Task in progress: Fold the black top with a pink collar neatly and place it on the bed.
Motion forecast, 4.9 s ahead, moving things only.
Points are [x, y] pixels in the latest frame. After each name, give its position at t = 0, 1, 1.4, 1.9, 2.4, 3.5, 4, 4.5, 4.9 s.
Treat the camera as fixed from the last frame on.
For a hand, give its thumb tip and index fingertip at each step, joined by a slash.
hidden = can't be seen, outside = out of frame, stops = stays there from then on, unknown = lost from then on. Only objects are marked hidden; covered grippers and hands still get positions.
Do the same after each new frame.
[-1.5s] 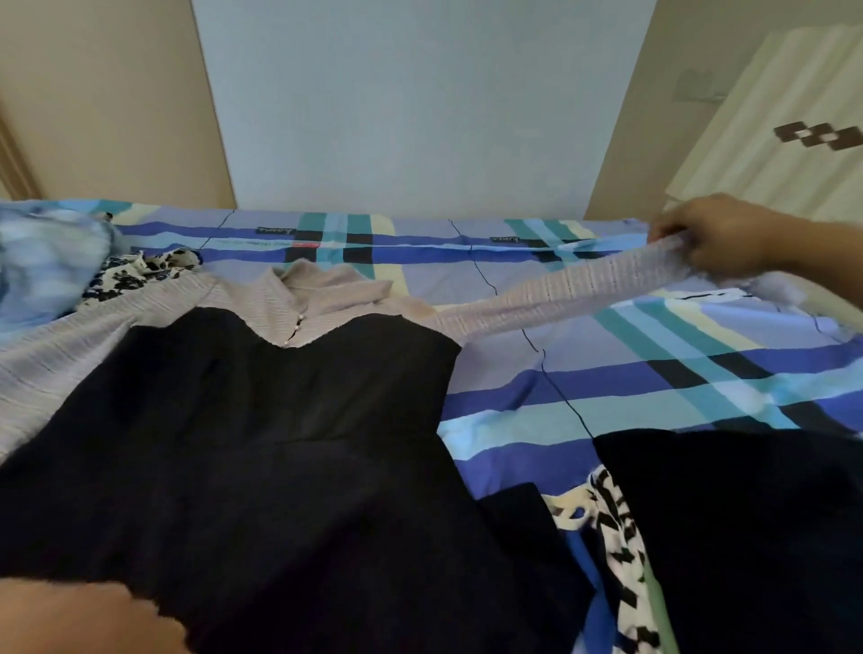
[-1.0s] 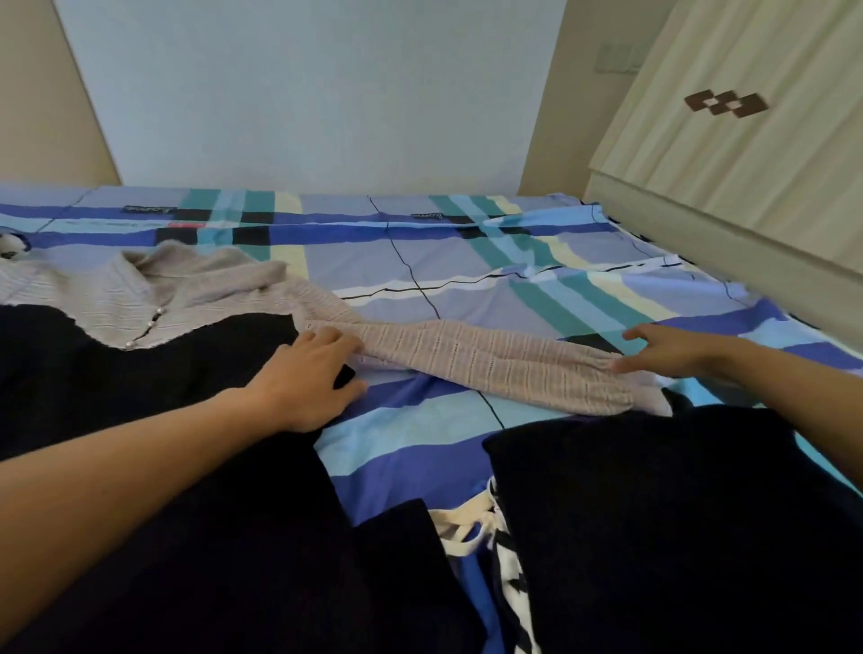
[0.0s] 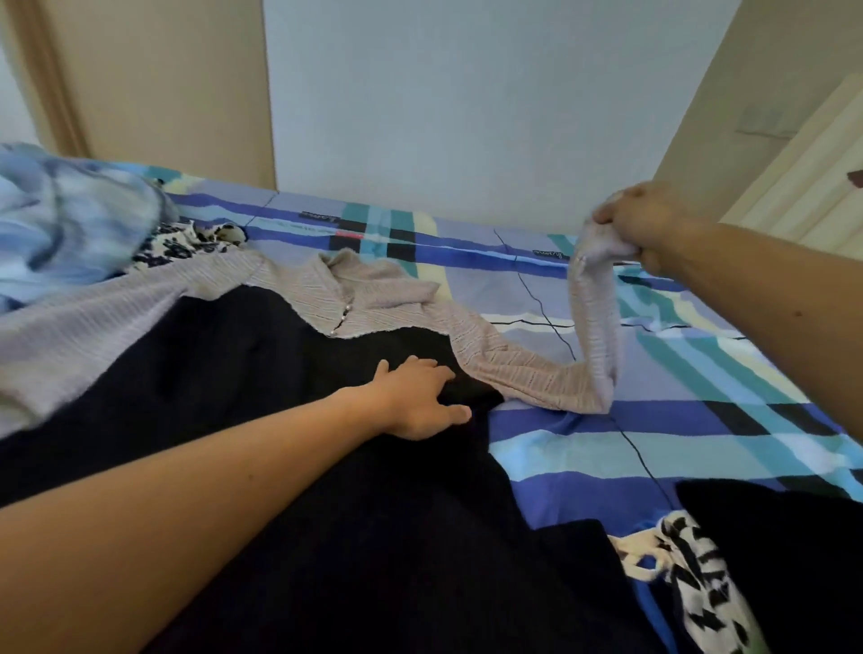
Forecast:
black top with pink collar: [324, 499] [160, 487] [55, 505] [210, 474] [313, 451] [342, 406] [313, 401] [207, 630] outside
left hand: [469, 405]/[454, 369] outside outside [102, 221]/[105, 204] [265, 320]/[250, 310] [282, 269]/[281, 258] [229, 159]/[228, 149] [3, 612]/[71, 535] outside
right hand: [595, 220]/[597, 211] outside outside [236, 182]/[252, 186] [453, 341]/[491, 323] [429, 295]/[435, 287] [451, 196]/[457, 181] [410, 624]/[400, 534] outside

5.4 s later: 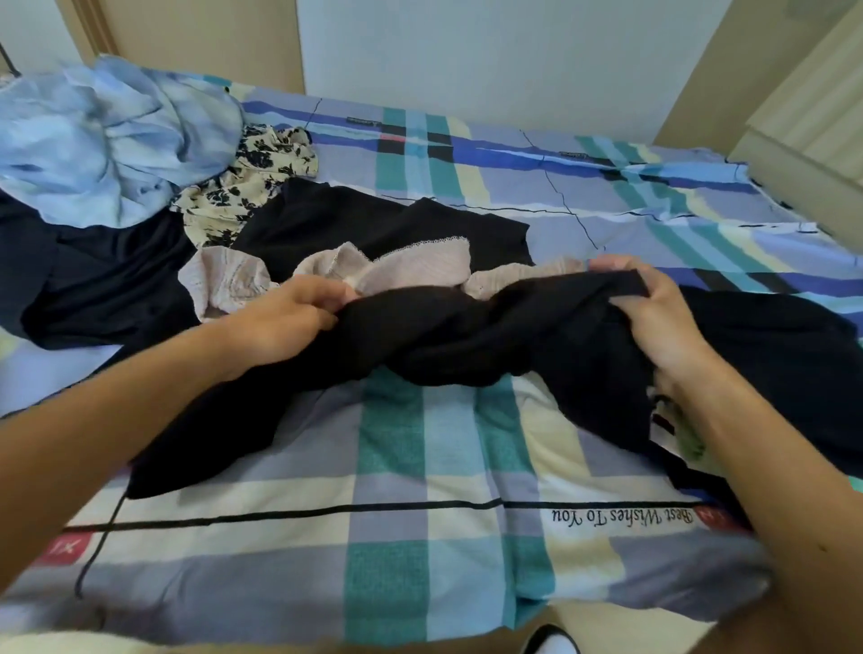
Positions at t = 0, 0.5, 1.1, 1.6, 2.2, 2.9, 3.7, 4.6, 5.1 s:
black top with pink collar: [405, 324] [407, 342] [407, 362] [411, 367] [403, 374] [383, 380] [331, 389] [355, 349] [393, 353]
left hand: [324, 332]/[359, 333] [378, 432]/[383, 348] [375, 425]/[376, 338] [337, 388]/[389, 336] [322, 462]/[355, 372] [158, 410]/[125, 406] [169, 337]/[180, 280] [194, 465]/[262, 420] [319, 247]/[321, 229]
right hand: [594, 296]/[583, 269] [511, 479]/[527, 389] [704, 476]/[684, 447] [587, 428]/[556, 400] [523, 506]/[521, 433] [393, 479]/[397, 361] [420, 402]/[411, 351] [404, 536]/[347, 440] [482, 245]/[498, 237]

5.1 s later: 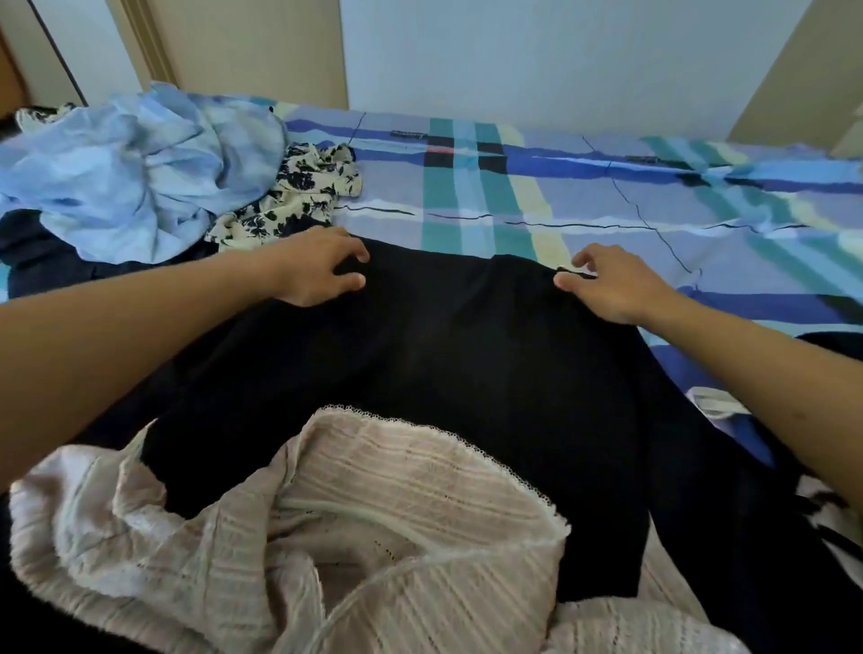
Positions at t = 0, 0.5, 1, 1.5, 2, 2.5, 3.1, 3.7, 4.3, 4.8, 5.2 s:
black top with pink collar: [445, 398] [449, 372] [419, 334] [425, 425] [443, 431] [451, 427] [418, 421] [381, 453] [391, 456] [495, 434] [462, 444]
left hand: [364, 282]/[366, 260] [338, 229]/[333, 217] [290, 194]/[261, 165] [100, 569]/[167, 494] [435, 453]/[436, 381] [484, 478]/[478, 394] [631, 564]/[632, 485] [411, 283]/[412, 352] [407, 390]/[430, 330] [536, 483]/[538, 403] [357, 375]/[323, 338]
right hand: [555, 275]/[573, 264] [579, 270]/[584, 263] [610, 223]/[629, 213] [677, 577]/[676, 558] [622, 374]/[668, 343] [675, 370]/[710, 353] [674, 419]/[679, 390] [483, 300]/[469, 258] [523, 389]/[540, 367] [665, 404]/[713, 332] [546, 402]/[576, 355]

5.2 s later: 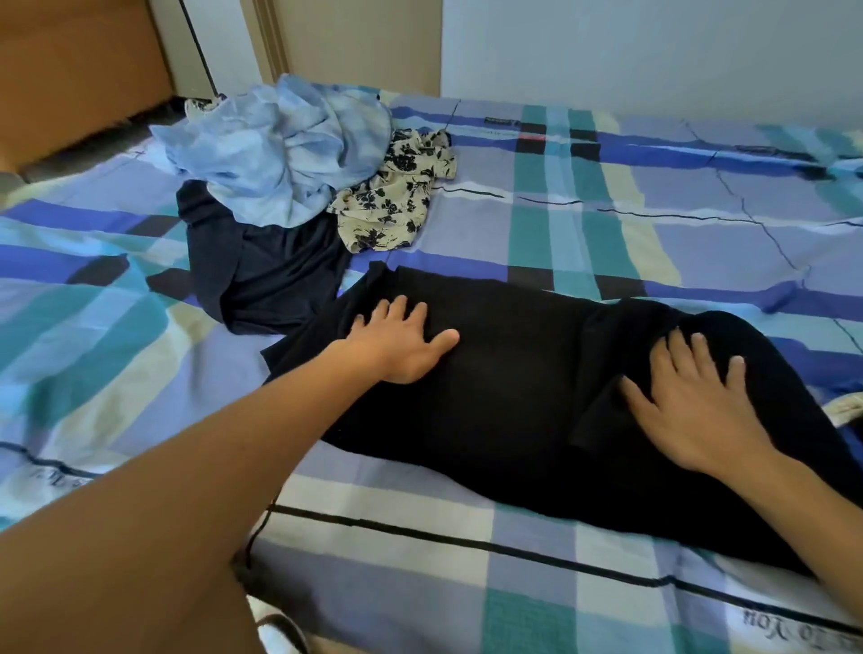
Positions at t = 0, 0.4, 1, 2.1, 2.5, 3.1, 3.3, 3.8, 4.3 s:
black top with pink collar: [539, 405] [542, 395] [580, 398] [629, 421] [631, 401] [493, 389] [501, 369] [498, 383] [489, 396]
left hand: [454, 331]/[422, 300] [396, 328]/[339, 285] [421, 269]/[431, 226] [638, 444]/[634, 382] [663, 462]/[652, 393] [503, 549]/[515, 482] [561, 469]/[547, 481] [520, 414]/[481, 321] [509, 424]/[470, 330]
right hand: [627, 371]/[660, 336] [566, 398]/[595, 328] [559, 398]/[591, 330] [761, 399]/[806, 359] [758, 362]/[752, 329] [396, 323]/[421, 288] [409, 299]/[414, 300] [476, 298]/[458, 271] [465, 278]/[480, 277]

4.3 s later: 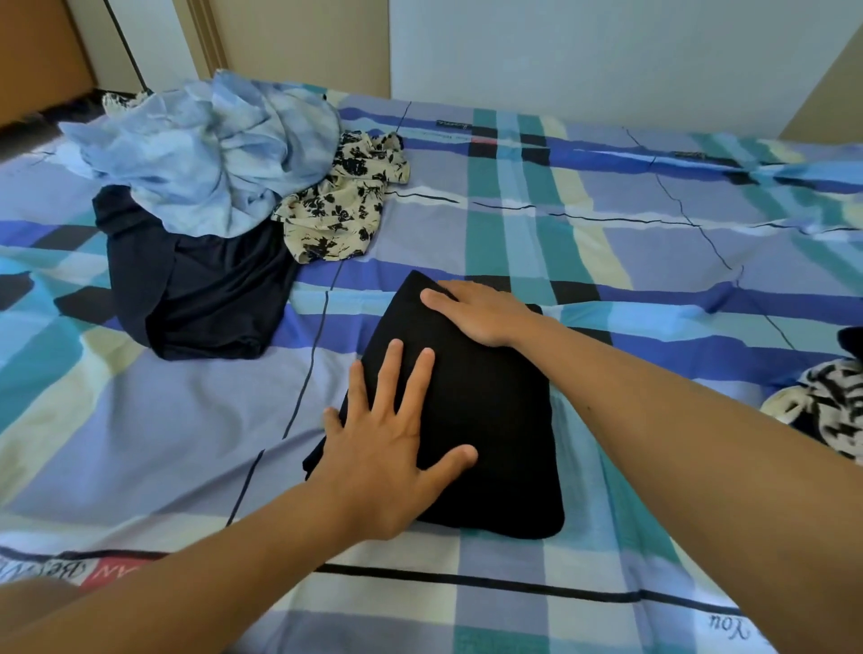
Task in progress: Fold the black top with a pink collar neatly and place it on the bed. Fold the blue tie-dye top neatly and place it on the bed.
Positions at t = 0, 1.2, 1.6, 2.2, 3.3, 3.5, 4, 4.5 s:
black top with pink collar: [452, 411] [533, 448] outside outside outside stops
left hand: [473, 445]/[428, 346] [455, 410]/[409, 397] unknown
right hand: [422, 289]/[438, 286] [609, 368]/[620, 343] outside outside outside outside [785, 279]/[796, 223] [401, 293]/[402, 251]

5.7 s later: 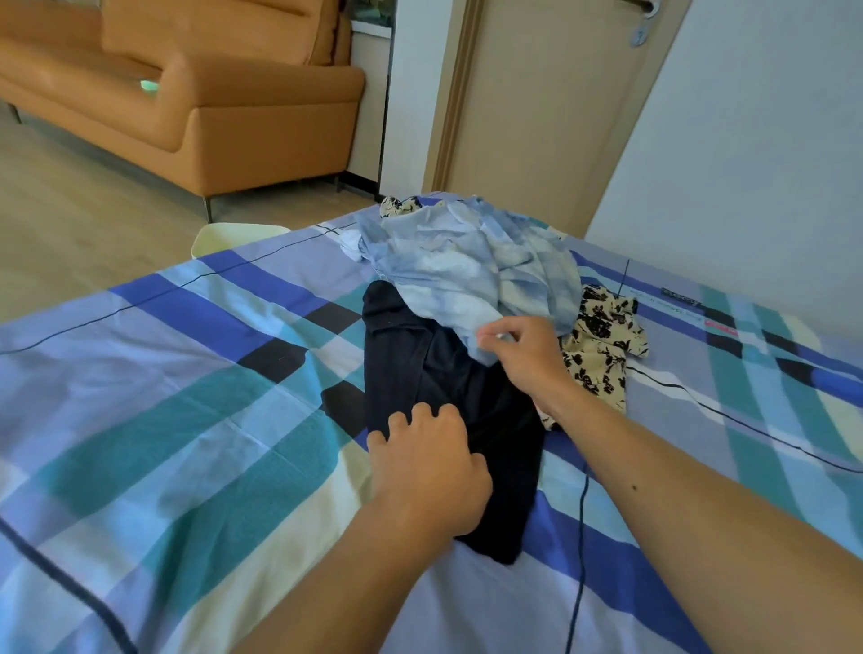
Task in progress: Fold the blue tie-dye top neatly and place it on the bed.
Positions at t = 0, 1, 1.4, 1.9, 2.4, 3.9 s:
blue tie-dye top: [472, 270] [711, 589] [721, 611] [663, 524] [655, 488] outside
left hand: [475, 445]/[454, 422] outside [767, 607]/[791, 541] [803, 502]/[844, 527] [647, 385]/[674, 392] outside
right hand: [477, 339]/[475, 336] outside outside outside outside outside

